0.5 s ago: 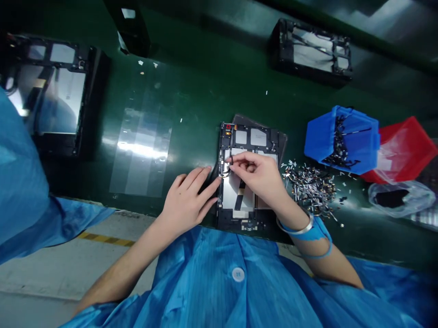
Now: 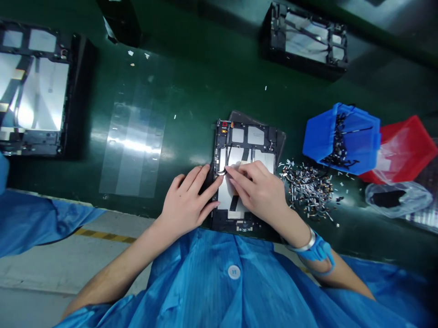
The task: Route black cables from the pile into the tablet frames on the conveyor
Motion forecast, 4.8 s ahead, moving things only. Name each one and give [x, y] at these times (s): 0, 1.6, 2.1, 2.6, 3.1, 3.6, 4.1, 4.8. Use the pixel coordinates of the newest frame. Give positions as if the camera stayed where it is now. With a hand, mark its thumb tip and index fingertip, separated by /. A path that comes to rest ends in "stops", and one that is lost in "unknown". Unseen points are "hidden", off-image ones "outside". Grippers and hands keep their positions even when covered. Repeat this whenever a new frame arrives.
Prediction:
black tablet frame with silver panels: [244, 176] hidden outside stops
black tablet frame with silver panels: [308, 38] [308, 38] [308, 38] [299, 54] [285, 79] [250, 172] stops
short thin black cable: hidden [384, 172] [366, 157] [415, 152] outside outside [324, 192] [306, 185]
right hand: [234, 179]/[225, 169] [376, 178]/[374, 163] [371, 157]/[354, 155] [404, 148]/[397, 153] outside/[434, 158] [432, 170]/[422, 176] [327, 191]/[334, 195] [321, 188]/[310, 185]

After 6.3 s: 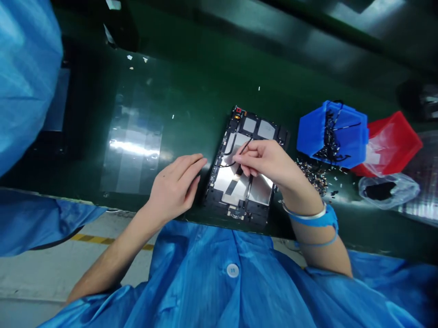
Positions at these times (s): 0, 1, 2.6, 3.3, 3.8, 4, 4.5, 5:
black tablet frame with silver panels: [246, 169] [246, 169] [237, 161] [234, 9] stops
short thin black cable: [237, 158] [228, 155] hidden hidden hidden hidden hidden hidden
short thin black cable: hidden hidden hidden [331, 167] [331, 179] [320, 175] [328, 167] [322, 172]
left hand: [197, 178]/[209, 163] [202, 169]/[218, 158] [207, 178]/[212, 155] [216, 18]/outside [339, 188]/[327, 185] [332, 183]/[320, 182] [315, 174]/[312, 171] [310, 180]/[317, 175]
right hand: [227, 158]/[238, 164] [250, 146]/[247, 148] [287, 190]/[287, 164] [333, 166]/[326, 171] [338, 175]/[329, 179] [327, 173]/[323, 173] [346, 176]/[337, 171] [335, 173]/[324, 174]

